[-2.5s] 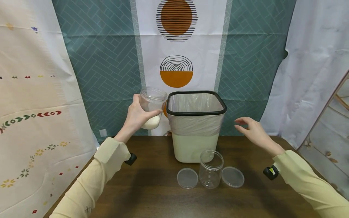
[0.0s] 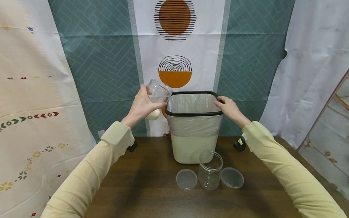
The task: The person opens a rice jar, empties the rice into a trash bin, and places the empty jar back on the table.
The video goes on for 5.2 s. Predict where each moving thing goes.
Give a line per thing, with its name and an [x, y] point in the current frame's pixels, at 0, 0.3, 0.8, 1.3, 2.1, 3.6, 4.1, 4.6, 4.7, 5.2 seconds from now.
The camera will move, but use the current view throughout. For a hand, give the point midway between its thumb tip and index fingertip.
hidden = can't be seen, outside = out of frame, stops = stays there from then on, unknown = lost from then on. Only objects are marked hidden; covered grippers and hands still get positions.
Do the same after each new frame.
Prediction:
clear plastic jar: [156, 99] [160, 97] [161, 93] [165, 91] [166, 90] [182, 90] [184, 87] [178, 91] [179, 92] [179, 89]
left hand: [156, 97] [159, 96] [160, 92] [166, 93] [169, 90] [189, 97] [190, 92] stops

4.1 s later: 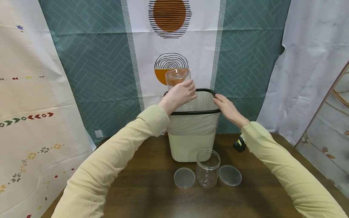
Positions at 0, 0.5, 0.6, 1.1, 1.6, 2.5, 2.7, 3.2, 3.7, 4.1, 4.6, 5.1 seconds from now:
clear plastic jar: [179, 85] [174, 90] [175, 90] [174, 87] [173, 86] [175, 87] [175, 86] [169, 85] [161, 90] [150, 102] [142, 123] [147, 138]
left hand: [186, 91] [184, 93] [186, 93] [185, 92] [181, 90] [178, 88] [177, 88] [172, 84] [161, 86] [150, 99] [142, 119] [146, 135]

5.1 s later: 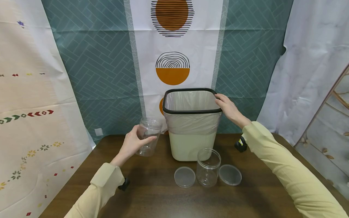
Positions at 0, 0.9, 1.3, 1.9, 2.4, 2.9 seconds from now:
clear plastic jar: [148, 137] [157, 156] [158, 160] [159, 163] [158, 165] [160, 167]
left hand: [147, 134] [156, 152] [157, 157] [157, 159] [157, 164] [159, 166]

